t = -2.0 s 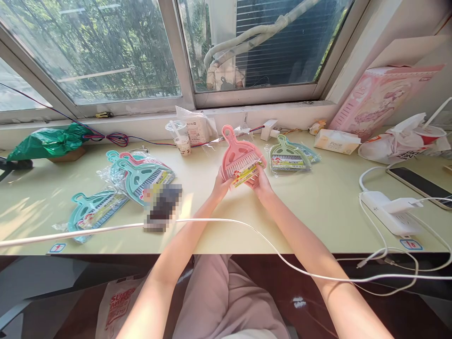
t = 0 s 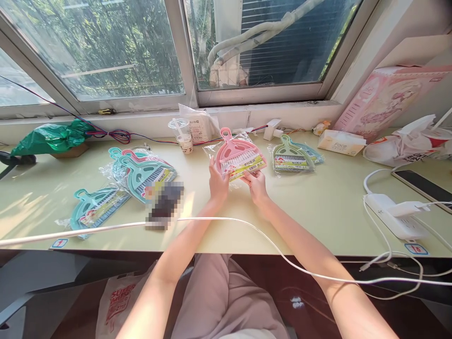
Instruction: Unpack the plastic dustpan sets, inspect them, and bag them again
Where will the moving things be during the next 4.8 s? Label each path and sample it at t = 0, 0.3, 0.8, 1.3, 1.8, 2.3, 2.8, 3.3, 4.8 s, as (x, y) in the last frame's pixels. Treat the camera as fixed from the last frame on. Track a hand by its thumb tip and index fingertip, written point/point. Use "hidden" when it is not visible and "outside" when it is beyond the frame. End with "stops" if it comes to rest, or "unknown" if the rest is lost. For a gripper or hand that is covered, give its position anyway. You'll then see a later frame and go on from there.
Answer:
pink dustpan set in clear bag: (238, 156) (246, 155) (248, 155) (236, 166) (222, 163) (232, 167) (234, 167) (239, 163) (91, 236)
left hand: (232, 170)/(214, 156) (233, 166)/(222, 159) (235, 167)/(241, 168) (232, 176)/(232, 173) (216, 171)/(217, 165) (223, 171)/(228, 172) (227, 179)/(230, 173) (235, 179)/(232, 161) (92, 255)/(69, 271)
right hand: (243, 171)/(247, 168) (250, 168)/(253, 165) (251, 169)/(257, 162) (244, 172)/(242, 172) (245, 172)/(243, 162) (252, 169)/(249, 171) (253, 168)/(251, 169) (255, 165)/(254, 155) (251, 164)/(247, 168)

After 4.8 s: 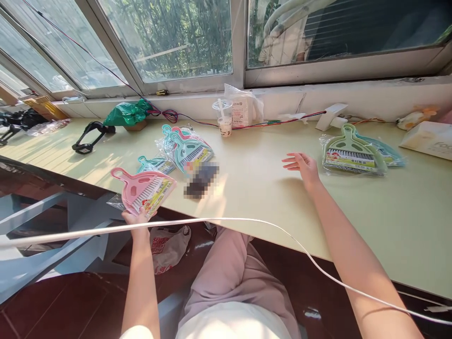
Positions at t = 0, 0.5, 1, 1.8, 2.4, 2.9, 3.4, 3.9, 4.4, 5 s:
pink dustpan set in clear bag: (145, 191) (148, 181) (152, 168) stops
green dustpan: (351, 152) (350, 146) (350, 148) (274, 149) (274, 143) (281, 156) (306, 144) (295, 144) (263, 146) (289, 162)
green hand brush with grey bristles: (351, 153) (348, 149) (349, 150) (275, 150) (274, 145) (281, 156) (306, 146) (296, 146) (264, 148) (286, 168)
yellow printed label card: (351, 163) (340, 158) (343, 158) (274, 160) (278, 154) (284, 162) (307, 151) (299, 152) (297, 165) (308, 166)
clear plastic bag: (352, 155) (348, 149) (350, 151) (274, 150) (272, 140) (255, 139) (251, 141) (248, 136) stops
right hand: (295, 152)/(287, 156) (345, 152)/(347, 147) (371, 168)/(382, 169) (301, 153)/(304, 150) (289, 154)/(290, 155) (292, 157)/(298, 154) (316, 150)/(322, 147) (308, 151)/(312, 148) (302, 163)/(304, 160) (287, 153)/(291, 153)

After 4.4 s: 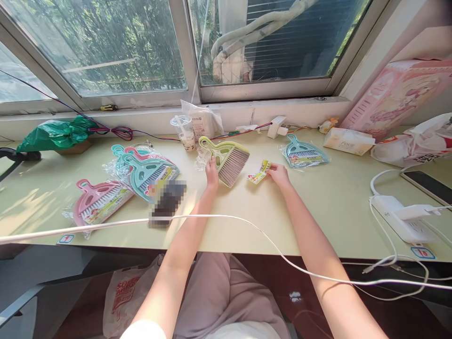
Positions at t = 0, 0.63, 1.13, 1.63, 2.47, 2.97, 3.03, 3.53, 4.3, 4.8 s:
green dustpan: (227, 160) (252, 173) (250, 174) (219, 177) (222, 190) (222, 190) (222, 190) (222, 180) (222, 163) (245, 183)
green hand brush with grey bristles: (229, 162) (250, 179) (251, 180) (266, 178) (262, 188) (262, 188) (262, 188) (261, 189) (255, 195) (244, 185)
yellow printed label card: (259, 172) (268, 174) (277, 175) stops
left hand: (213, 157)/(216, 155) (244, 167)/(247, 161) (244, 162)/(251, 161) (210, 157)/(214, 165) (184, 162)/(188, 165) (218, 172)/(213, 170) (220, 175)/(215, 176) (218, 165)/(216, 168) (206, 151)/(208, 154) (245, 171)/(245, 168)
right hand: (263, 170)/(264, 168) (249, 165)/(252, 165) (249, 167)/(252, 170) (262, 165)/(266, 170) (320, 154)/(307, 161) unknown

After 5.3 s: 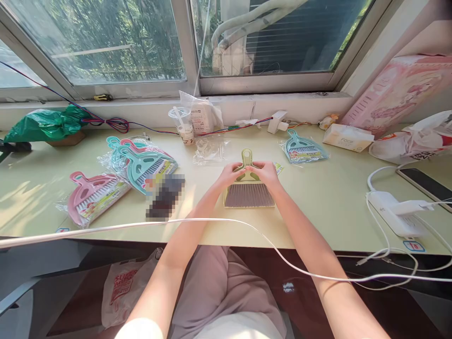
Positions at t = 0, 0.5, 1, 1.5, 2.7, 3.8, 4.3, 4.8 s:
green dustpan: (248, 184) (237, 168) (232, 165) (233, 167) (240, 159) (256, 159) (255, 163) (255, 167)
green hand brush with grey bristles: (248, 186) (237, 169) (232, 167) (233, 169) (240, 158) (252, 157) (251, 161) (250, 165)
yellow printed label card: (278, 169) (271, 166) (265, 169) (263, 159) (247, 165) (256, 162) (257, 165) (257, 168)
clear plastic bag: (211, 151) (211, 151) (211, 151) (211, 151) (211, 151) (191, 149) stops
left hand: (248, 170)/(244, 171) (231, 164)/(229, 159) (223, 160)/(221, 153) (228, 162)/(228, 161) (222, 155)/(221, 153) (224, 164)/(218, 153) (220, 167)/(221, 158) (221, 166)/(223, 158)
right hand: (245, 167)/(248, 165) (268, 164)/(267, 160) (271, 165)/(274, 161) (261, 159)/(263, 149) (251, 163)/(252, 162) (262, 167)/(265, 163) unknown

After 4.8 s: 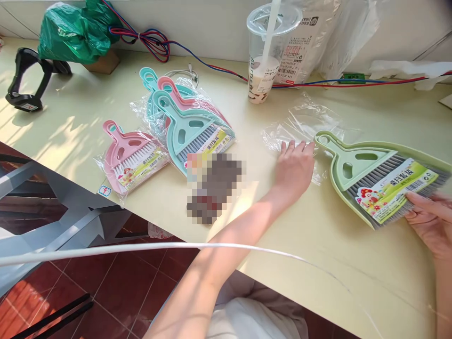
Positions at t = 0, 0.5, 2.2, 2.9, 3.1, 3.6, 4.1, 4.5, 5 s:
green dustpan: (378, 177) (417, 196) hidden hidden hidden hidden hidden hidden hidden
green hand brush with grey bristles: (374, 173) (416, 190) hidden hidden hidden hidden hidden hidden hidden
yellow printed label card: (395, 188) (437, 207) hidden hidden hidden hidden hidden hidden hidden
clear plastic bag: (302, 135) (305, 139) outside outside outside outside outside outside outside
left hand: (312, 159)/(319, 143) (321, 163)/(319, 154) unknown
right hand: (404, 195)/(410, 191) (413, 197)/(412, 188) (418, 196)/(408, 182) (423, 194)/(418, 184) (430, 193)/(422, 184) (425, 188)/(406, 181) (435, 196)/(419, 189) outside (411, 192)/(414, 178)

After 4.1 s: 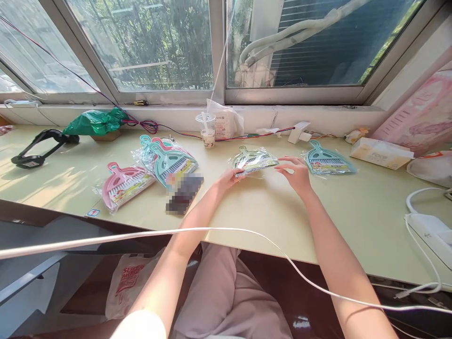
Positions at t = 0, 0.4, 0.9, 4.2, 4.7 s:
green dustpan: (253, 160) (264, 165) (269, 166) (145, 209) hidden
green hand brush with grey bristles: (253, 160) (265, 165) (269, 166) (144, 204) hidden
yellow printed label card: (257, 166) (268, 172) (271, 173) (145, 222) hidden
clear plastic bag: (254, 162) (265, 167) (269, 168) (145, 213) hidden
long white cable: (254, 233) (254, 233) (254, 233) (254, 233) (355, 319)
left hand: (243, 170)/(246, 165) (253, 178)/(255, 175) (253, 173)/(253, 166) (280, 185)/(274, 188) outside
right hand: (277, 168)/(275, 168) (282, 164)/(283, 164) (277, 172)/(277, 167) outside outside

